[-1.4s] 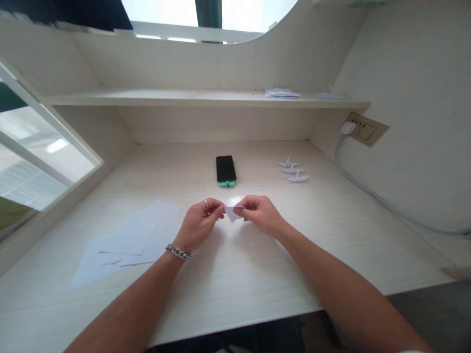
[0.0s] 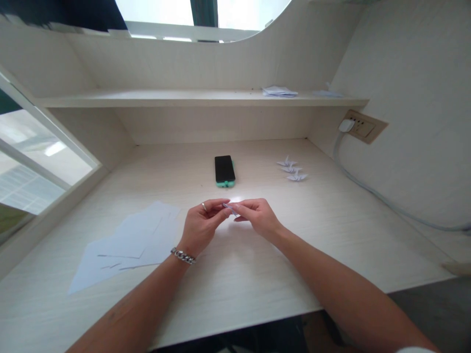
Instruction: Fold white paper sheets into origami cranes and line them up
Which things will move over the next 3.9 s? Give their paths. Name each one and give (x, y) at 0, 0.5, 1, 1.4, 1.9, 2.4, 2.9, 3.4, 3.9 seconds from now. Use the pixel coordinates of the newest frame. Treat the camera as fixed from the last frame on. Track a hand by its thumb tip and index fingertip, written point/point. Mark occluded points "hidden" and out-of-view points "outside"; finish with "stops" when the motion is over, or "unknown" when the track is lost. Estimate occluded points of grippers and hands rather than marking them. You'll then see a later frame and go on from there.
left hand: (233, 210)/(230, 203) (232, 208)/(230, 204) (225, 205)/(225, 198) (231, 209)/(226, 192) (232, 215)/(231, 207) (229, 211)/(229, 209) (227, 206)/(226, 196) (226, 210)/(229, 203) (227, 208)/(225, 199)
right hand: (232, 207)/(226, 209) (234, 206)/(225, 209) (238, 202)/(231, 197) (237, 201)/(233, 199) (233, 208)/(229, 205) (231, 208)/(231, 210) (234, 209)/(236, 212) (237, 208)/(238, 211) (229, 215)/(230, 205)

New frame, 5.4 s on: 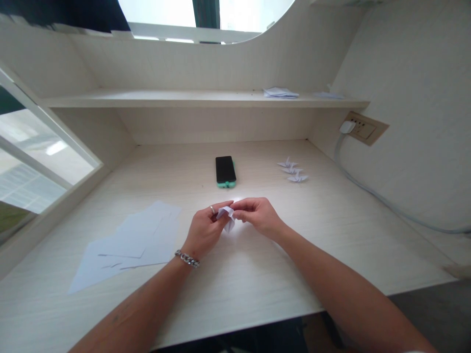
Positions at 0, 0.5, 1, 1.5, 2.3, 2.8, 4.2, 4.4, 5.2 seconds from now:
small folded white origami paper: (227, 216) (230, 213) (229, 214) (224, 211) (222, 204) (222, 205) (220, 206) (220, 207) (228, 212)
left hand: (233, 211)/(234, 203) (235, 215)/(234, 201) (234, 212)/(233, 203) (228, 207)/(226, 199) (226, 200)/(215, 195) (227, 202)/(219, 195) (222, 206)/(219, 196) (223, 205)/(220, 196) (232, 213)/(230, 207)
right hand: (232, 215)/(229, 210) (234, 208)/(231, 206) (233, 208)/(232, 205) (228, 213)/(233, 209) (229, 209)/(225, 213) (228, 204)/(228, 214) (220, 224)/(228, 228) (224, 220)/(230, 222) (235, 209)/(233, 205)

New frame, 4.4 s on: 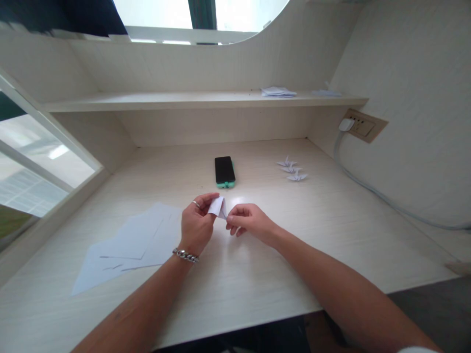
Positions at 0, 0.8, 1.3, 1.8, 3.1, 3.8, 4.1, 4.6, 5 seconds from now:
small folded white origami paper: (219, 207) (227, 212) (228, 214) (230, 211) (230, 209) (230, 210) (229, 212) (236, 225) (236, 226)
left hand: (222, 205)/(219, 196) (231, 213)/(228, 207) (231, 212)/(231, 206) (230, 205)/(231, 208) (232, 207)/(231, 208) (232, 209)/(232, 210) (233, 210)/(231, 212) (238, 220)/(235, 224) (238, 222)/(234, 227)
right hand: (223, 220)/(229, 222) (233, 209)/(232, 205) (232, 210)/(230, 205) (231, 207)/(232, 208) (232, 204)/(232, 210) (232, 206)/(230, 210) (231, 207)/(230, 212) stops

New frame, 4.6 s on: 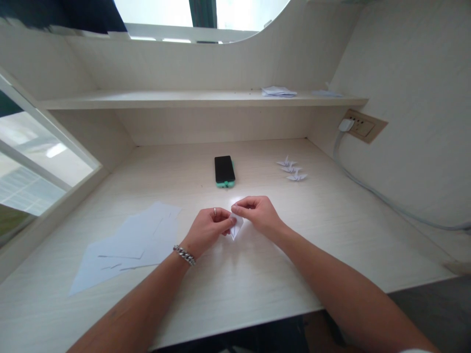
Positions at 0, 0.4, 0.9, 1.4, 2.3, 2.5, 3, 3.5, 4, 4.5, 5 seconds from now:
small folded white origami paper: (236, 225) (236, 226) (236, 225) (232, 209) (235, 207) (235, 207) (236, 204) (239, 202) (235, 206) stops
left hand: (238, 219)/(235, 224) (239, 222)/(235, 227) (239, 221)/(234, 227) (233, 209)/(230, 206) (237, 212)/(231, 203) (239, 212)/(231, 202) (240, 214)/(232, 204) (241, 216)/(238, 213) (242, 215)/(239, 226) (242, 224)/(233, 233) (241, 220)/(235, 230)
right hand: (232, 210)/(232, 211) (233, 209)/(234, 211) (235, 205)/(235, 207) (232, 209)/(233, 209) (232, 204)/(235, 205) (233, 203)/(236, 205) (234, 201)/(237, 204) (238, 198)/(240, 200) (234, 204)/(236, 204) (233, 204)/(236, 205) (231, 207)/(235, 207)

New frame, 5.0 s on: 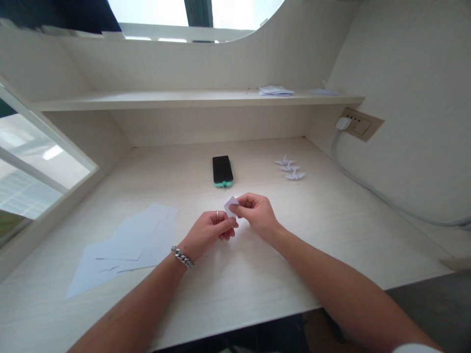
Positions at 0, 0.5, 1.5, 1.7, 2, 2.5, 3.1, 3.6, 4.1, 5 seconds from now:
small folded white origami paper: (231, 208) (231, 211) (228, 209) (227, 208) (230, 214) (232, 214) (232, 213) (231, 215) (230, 212) (227, 218)
left hand: (238, 220)/(233, 230) (228, 210)/(225, 205) (228, 210)/(223, 203) (228, 208)/(226, 211) (230, 212)/(230, 215) (227, 213)/(227, 216) (227, 210)/(225, 211) (224, 210)/(223, 212) (227, 212)/(228, 215) (227, 212)/(227, 216)
right hand: (228, 207)/(233, 207) (229, 208)/(233, 207) (230, 207)/(236, 203) (230, 209)/(234, 202) (228, 210)/(229, 210) (231, 209)/(230, 213) (232, 210)/(231, 214) (231, 212)/(231, 217) (229, 208)/(230, 212) (231, 215)/(229, 219)

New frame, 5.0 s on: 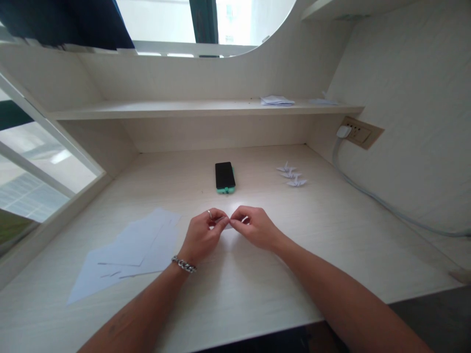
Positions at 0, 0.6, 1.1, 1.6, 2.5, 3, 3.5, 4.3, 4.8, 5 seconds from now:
small folded white origami paper: (229, 225) (229, 219) (231, 222) (235, 222) (241, 210) (224, 213) (229, 219) (231, 222) stops
right hand: (233, 221)/(231, 226) (235, 214)/(236, 219) (241, 213)/(243, 219) (237, 212)/(237, 217) (243, 202)/(245, 206) (230, 217)/(230, 219) (236, 215)/(234, 218) (237, 215)/(237, 219) (235, 222)/(234, 226) (241, 215)/(241, 220)

